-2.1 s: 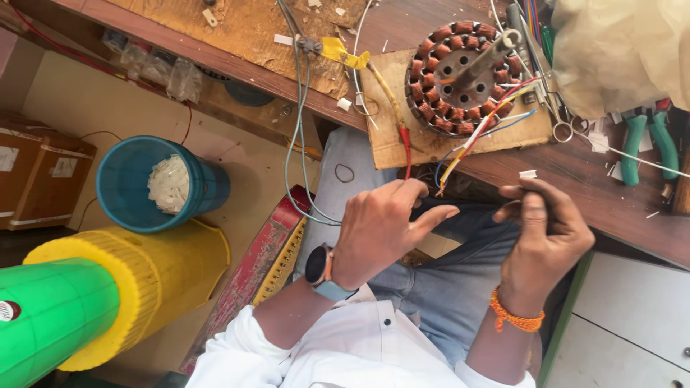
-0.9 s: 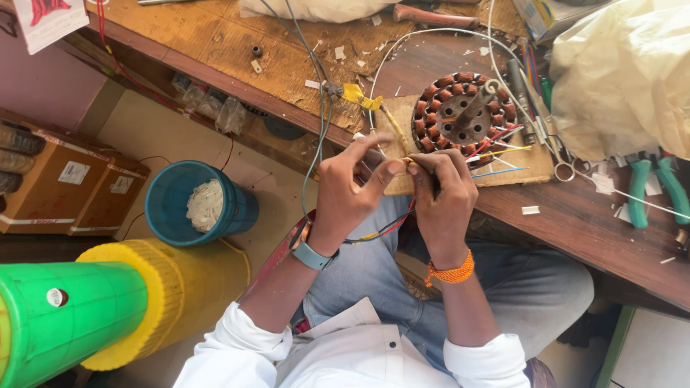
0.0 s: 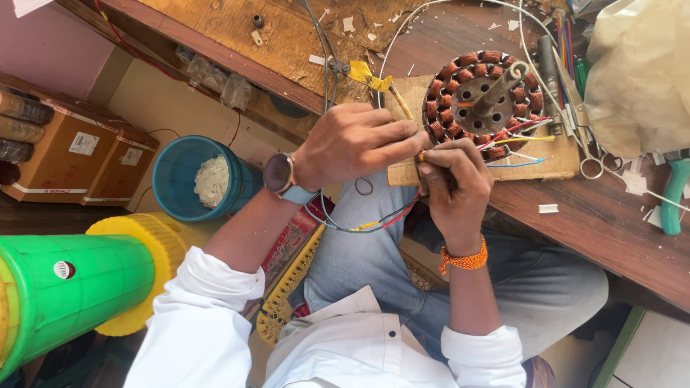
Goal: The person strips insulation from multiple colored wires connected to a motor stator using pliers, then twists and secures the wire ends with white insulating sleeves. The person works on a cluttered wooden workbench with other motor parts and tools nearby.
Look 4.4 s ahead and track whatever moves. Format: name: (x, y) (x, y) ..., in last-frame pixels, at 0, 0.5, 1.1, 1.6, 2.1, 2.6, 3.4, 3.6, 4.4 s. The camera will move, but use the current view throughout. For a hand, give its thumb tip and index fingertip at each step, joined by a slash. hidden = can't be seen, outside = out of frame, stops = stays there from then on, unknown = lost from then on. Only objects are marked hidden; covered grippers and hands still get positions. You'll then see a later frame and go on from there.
bunch of red, yellow and blue lead wires: (494, 149) (487, 150) (481, 150) (476, 155) (473, 156) (479, 151) (471, 181) stops
left hand: (399, 148)/(416, 138) (401, 147)/(411, 125) (397, 133)/(398, 134) (393, 139)/(397, 136) (382, 161)/(400, 145) (412, 152)/(397, 89) (418, 169)/(408, 110) (414, 117)/(417, 84) (430, 154)/(416, 89)
right hand: (422, 159)/(426, 157) (414, 143)/(422, 137) (411, 140)/(419, 136) (407, 144)/(414, 140) (403, 155)/(410, 150) (414, 147)/(420, 142) (658, 165)/(659, 147) (565, 172)/(557, 150) (616, 131)/(608, 109)

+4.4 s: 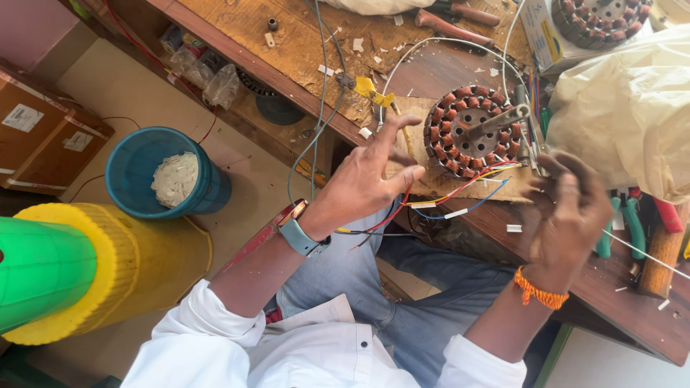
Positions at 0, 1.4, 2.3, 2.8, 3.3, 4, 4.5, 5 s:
bunch of red, yellow and blue lead wires: (444, 200) (436, 155) (464, 158) (463, 164) (431, 162) (387, 158) (439, 186) (439, 184)
left hand: (422, 171)/(416, 112) (404, 126)/(422, 113) (461, 146)/(482, 132) (459, 152)/(468, 144) (405, 133)/(415, 125) (481, 169)/(482, 155) (464, 158)/(468, 149) (464, 154)/(466, 146)
right hand: (566, 171)/(560, 153) (486, 187)/(493, 169) (521, 165)/(525, 152) (488, 177)/(503, 169) (445, 195)/(456, 187) (492, 164)/(486, 145) (474, 164)/(485, 160) (467, 163)/(478, 146)

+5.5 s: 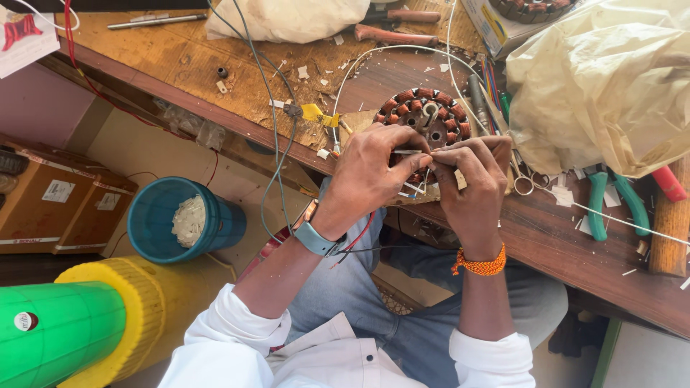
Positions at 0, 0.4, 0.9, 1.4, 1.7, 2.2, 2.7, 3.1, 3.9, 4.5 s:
left hand: (429, 161)/(422, 149) (420, 160)/(416, 151) (422, 159)/(419, 151) (420, 160)/(412, 152) (420, 155)/(417, 146) (396, 181)/(393, 150) (409, 172)/(407, 154) (391, 173)/(408, 154) (403, 185)/(411, 169) (407, 182)/(415, 169)
right hand: (431, 159)/(435, 156) (428, 164)/(432, 154) (432, 157)/(438, 148) (424, 160)/(431, 148) (423, 162)/(428, 145) (437, 160)/(437, 153) (430, 162)/(436, 152) (422, 168)/(426, 158) (417, 174)/(421, 164) (420, 180)/(425, 162)

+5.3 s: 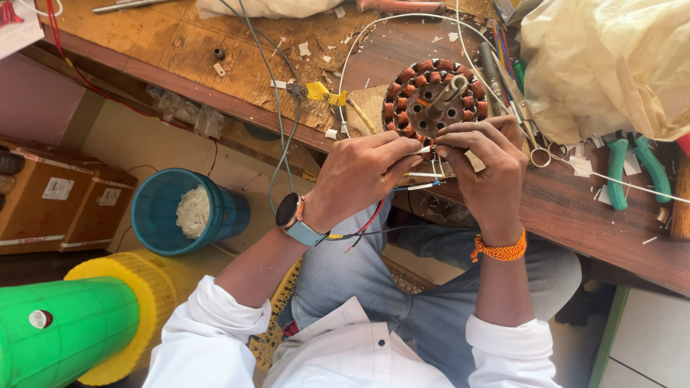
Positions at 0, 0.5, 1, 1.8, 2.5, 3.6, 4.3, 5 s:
bunch of red, yellow and blue lead wires: (415, 175) (419, 174) (421, 172) (419, 164) (408, 165) (414, 152) (414, 159) (410, 161)
left hand: (419, 161)/(417, 148) (421, 156)/(420, 140) (426, 159)/(427, 145) (416, 156)/(411, 146) (408, 159)/(416, 123) (404, 143)/(426, 118) (414, 144)/(412, 128) (413, 148)/(413, 134)
right hand: (439, 146)/(442, 138) (437, 144)/(444, 135) (433, 152)/(441, 141) (441, 164)/(439, 150) (421, 153)/(421, 141) (433, 152)/(444, 134) (424, 144)/(431, 132) (422, 147)/(430, 136)

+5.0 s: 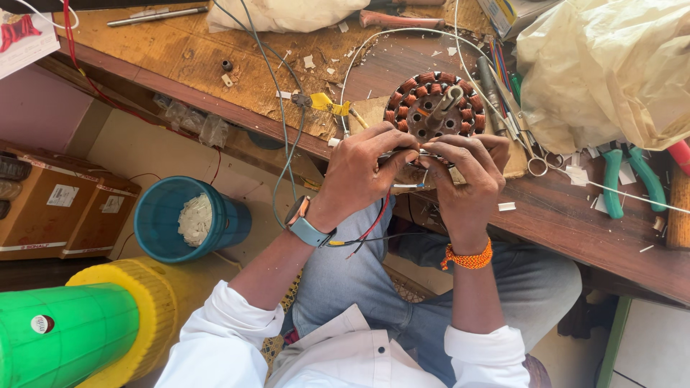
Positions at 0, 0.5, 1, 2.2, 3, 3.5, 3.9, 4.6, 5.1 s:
bunch of red, yellow and blue lead wires: (411, 169) (411, 176) (414, 169) (415, 167) (418, 171) (395, 179) (391, 185) (367, 204) (359, 188)
left hand: (414, 157)/(413, 143) (418, 162)/(416, 145) (416, 149)/(415, 138) (425, 161)/(424, 144) (427, 171)/(429, 155) (330, 198)/(324, 166) (349, 205)/(347, 188) (351, 211)/(351, 202) (343, 190)/(347, 176)
right hand: (422, 157)/(430, 145) (428, 156)/(432, 145) (460, 147)/(456, 149) (436, 161)/(447, 151) (430, 168)/(440, 155) (453, 159)/(456, 160) (465, 152)/(470, 152) (375, 199)/(373, 187) (380, 195)/(376, 183)

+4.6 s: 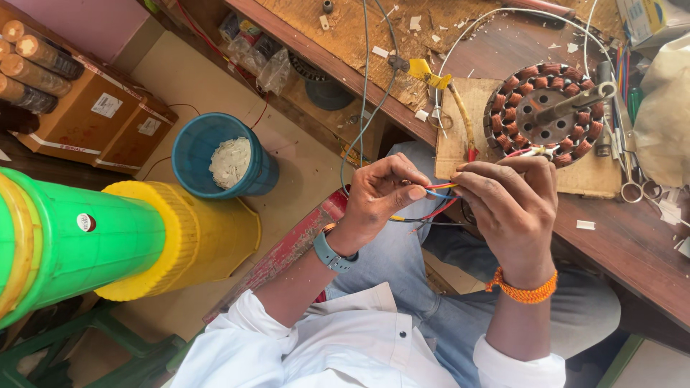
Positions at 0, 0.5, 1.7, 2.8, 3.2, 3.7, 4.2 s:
bunch of red, yellow and blue lead wires: (442, 188) (439, 169) (490, 169) (477, 162) (478, 167) (475, 175) (491, 190)
left hand: (421, 191)/(422, 181) (420, 167)/(431, 153) (474, 162)/(486, 133) (466, 151)/(486, 126) (464, 124)/(466, 100) (384, 94)/(381, 87) (467, 279)/(481, 252)
right hand: (453, 185)/(459, 171) (460, 182)/(463, 168) (539, 147)/(541, 154) (498, 168)/(497, 160) (502, 195)/(497, 180) (551, 179)/(549, 166) (669, 299)/(666, 286)

